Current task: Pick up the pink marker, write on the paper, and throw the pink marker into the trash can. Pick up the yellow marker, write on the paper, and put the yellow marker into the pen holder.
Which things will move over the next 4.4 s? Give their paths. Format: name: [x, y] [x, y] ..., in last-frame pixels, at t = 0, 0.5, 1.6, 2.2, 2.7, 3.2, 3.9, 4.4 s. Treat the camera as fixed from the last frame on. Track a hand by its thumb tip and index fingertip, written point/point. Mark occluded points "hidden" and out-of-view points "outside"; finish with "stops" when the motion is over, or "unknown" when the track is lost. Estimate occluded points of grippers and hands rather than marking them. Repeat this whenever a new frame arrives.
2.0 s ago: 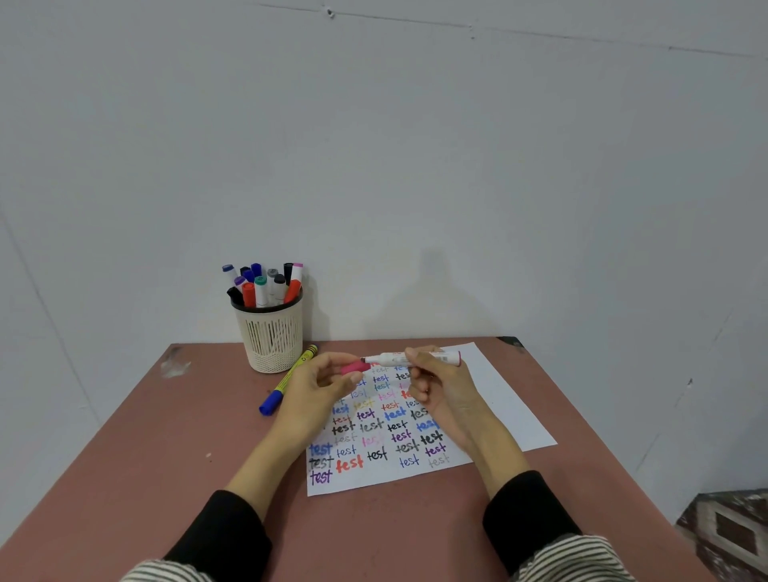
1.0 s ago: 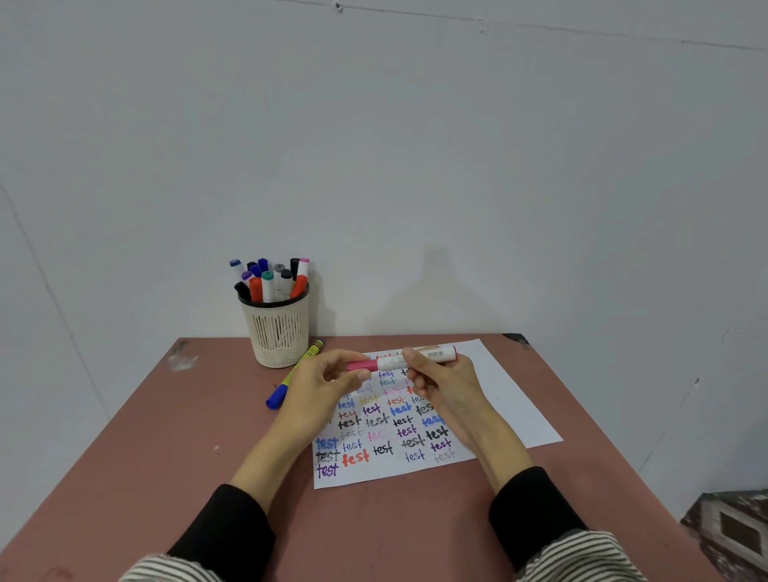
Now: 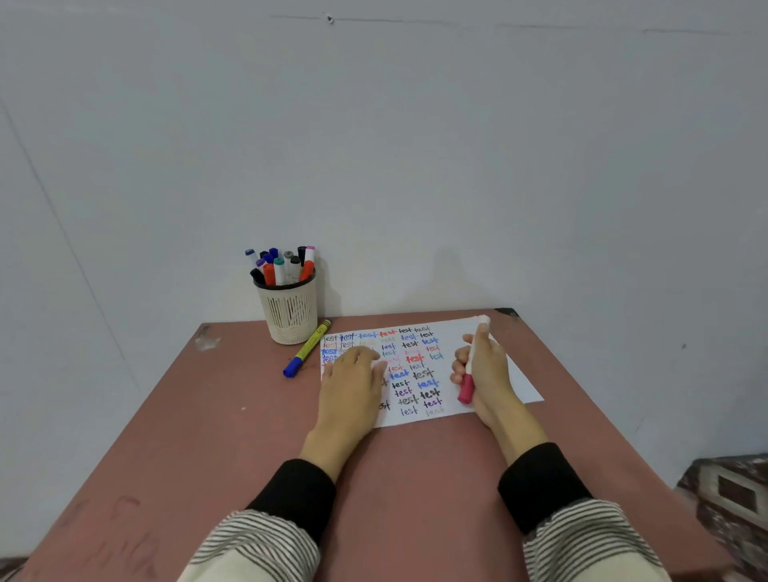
white marker with pink tip: [474, 358] [756, 440] hidden hidden hidden hidden hidden hidden
pink marker cap: [467, 389] [760, 481] hidden hidden hidden hidden hidden hidden
yellow marker: [308, 347] [308, 347] [308, 347] [308, 347] [309, 344] [403, 336] [428, 362] [420, 350]
blue marker cap: [293, 367] [293, 367] [293, 367] [293, 367] hidden hidden hidden [386, 370]
white paper with colorful writing: [422, 372] [422, 372] [422, 372] [422, 372] [422, 372] [422, 372] [422, 372] [393, 343]
left hand: [378, 358]/[377, 350] [581, 386]/[555, 362] [575, 387]/[539, 372] [394, 373]/[404, 365] [307, 353]/[293, 346] [387, 348]/[385, 347] [427, 369]/[403, 384] [412, 363]/[401, 362]
right hand: [483, 318]/[463, 337] [754, 421]/[733, 418] outside/[704, 577] [485, 336]/[480, 323] [415, 346]/[427, 327] [448, 294]/[439, 308] [462, 292]/[480, 325] [437, 297]/[431, 303]

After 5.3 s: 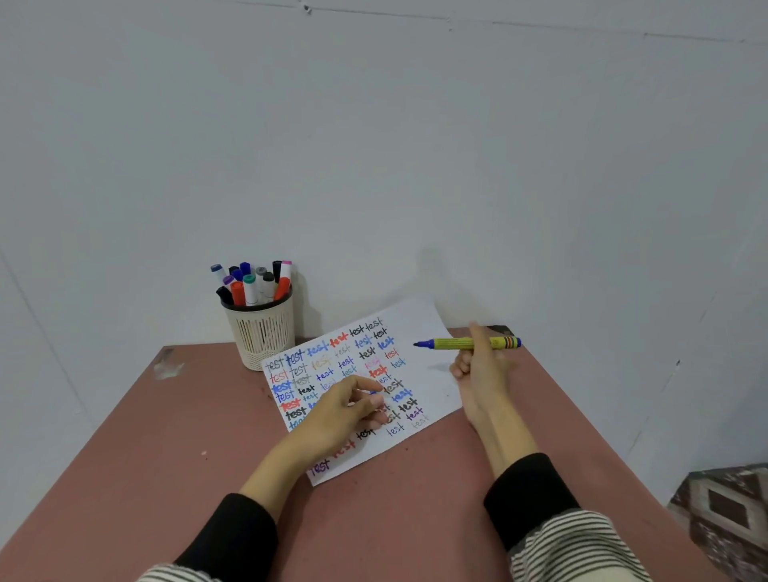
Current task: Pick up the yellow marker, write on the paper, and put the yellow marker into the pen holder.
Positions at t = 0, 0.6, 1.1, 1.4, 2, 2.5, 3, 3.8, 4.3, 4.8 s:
yellow marker: [470, 343] [452, 353] [442, 357] [440, 360] [436, 360] [438, 358] [441, 359] [443, 356] [450, 355] [453, 355]
blue marker cap: [349, 381] [336, 368] [337, 365] [333, 364] [333, 365] [332, 365] [333, 366] [333, 365] [336, 367] [341, 372]
white paper with colorful writing: [374, 385] [384, 403] [386, 413] stops
left hand: [377, 393]/[383, 391] [342, 369]/[347, 348] [344, 365]/[351, 363] [341, 363]/[347, 365] [341, 364]/[346, 367] [341, 364]/[345, 365] [341, 365]/[346, 366] [341, 363]/[346, 365] [345, 366]/[348, 366] [351, 370]/[344, 364]
right hand: [468, 321]/[468, 343] [422, 346]/[416, 350] [409, 358]/[428, 376] [412, 369]/[433, 376] [412, 369]/[432, 376] [418, 368]/[436, 375] [419, 366]/[437, 374] [423, 367]/[440, 373] [426, 360]/[442, 372] [412, 337]/[422, 356]

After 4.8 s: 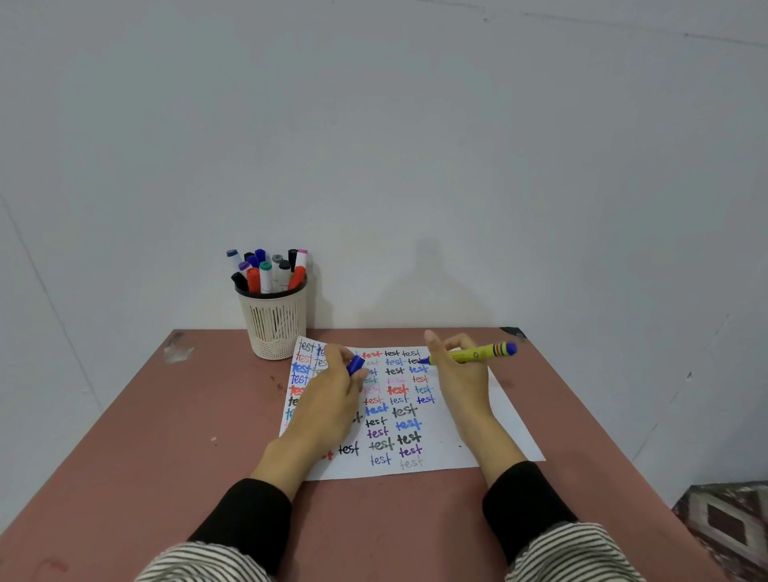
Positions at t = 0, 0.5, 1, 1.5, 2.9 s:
yellow marker: [470, 354] [436, 348] [431, 349] [421, 350] [246, 241]
blue marker cap: [355, 365] [364, 365] [370, 367] [371, 363] [204, 220]
left hand: [364, 364]/[356, 357] [369, 367]/[368, 359] [375, 373]/[373, 361] [375, 368]/[377, 356] [212, 218]/[224, 220]
right hand: [428, 333]/[437, 354] [416, 343]/[417, 357] [414, 340]/[420, 359] [406, 339]/[413, 357] [398, 379]/[407, 353]

